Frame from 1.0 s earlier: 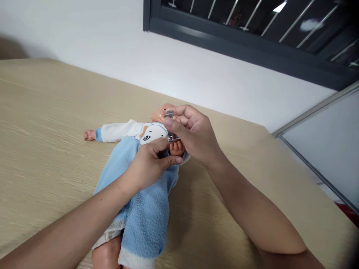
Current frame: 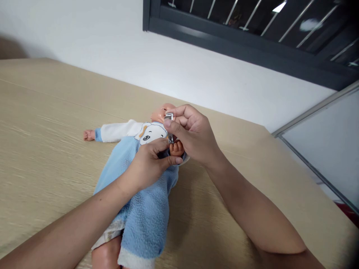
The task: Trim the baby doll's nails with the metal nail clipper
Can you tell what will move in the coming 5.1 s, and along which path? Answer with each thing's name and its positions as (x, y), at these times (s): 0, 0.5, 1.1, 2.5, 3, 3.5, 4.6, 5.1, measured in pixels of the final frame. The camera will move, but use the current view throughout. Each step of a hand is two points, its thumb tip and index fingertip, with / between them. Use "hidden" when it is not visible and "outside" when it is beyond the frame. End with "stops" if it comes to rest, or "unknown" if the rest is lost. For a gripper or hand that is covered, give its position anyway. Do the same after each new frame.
metal nail clipper: (170, 127) (170, 127) (169, 128) (167, 137) stops
left hand: (184, 158)/(179, 157) (184, 158)/(180, 157) (185, 159)/(180, 159) outside/(112, 265) outside outside/(1, 266) unknown
right hand: (162, 118)/(169, 117) (162, 118)/(167, 118) (160, 121)/(160, 120) (169, 127)/(164, 129) (171, 126)/(166, 131) (170, 126)/(166, 132) stops

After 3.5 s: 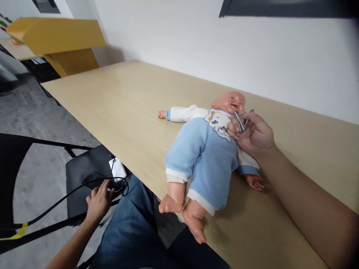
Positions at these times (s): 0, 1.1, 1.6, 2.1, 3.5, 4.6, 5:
metal nail clipper: (241, 122) (242, 122) (241, 121) (242, 122) (245, 121) (255, 102) (249, 106)
baby doll in blue and white outfit: (208, 152) (208, 152) (208, 152) (208, 152) hidden (223, 151) (222, 153)
right hand: (248, 112)/(239, 118) (248, 111)/(241, 120) (247, 112)/(241, 120) (247, 111)/(239, 119) (254, 109)/(240, 117) (266, 85)/(264, 91) (273, 85)/(255, 98)

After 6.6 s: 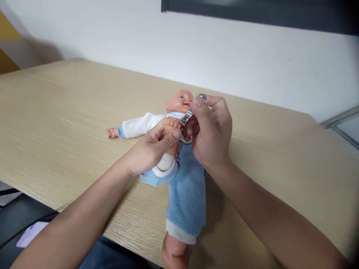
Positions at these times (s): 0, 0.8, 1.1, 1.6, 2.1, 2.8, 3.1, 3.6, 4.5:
left hand: (184, 127)/(183, 135) (185, 133)/(186, 135) (186, 134)/(182, 140) stops

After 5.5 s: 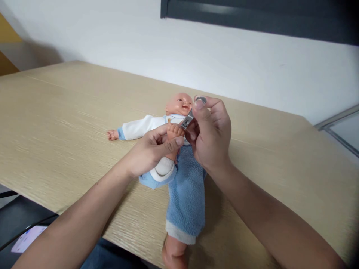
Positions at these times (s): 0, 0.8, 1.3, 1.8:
left hand: (188, 136)/(181, 143) (186, 146)/(183, 147) (187, 141)/(178, 149) (187, 140)/(178, 148)
right hand: (197, 97)/(196, 104) (206, 97)/(199, 101) (195, 99)/(198, 102) (195, 101)/(199, 104)

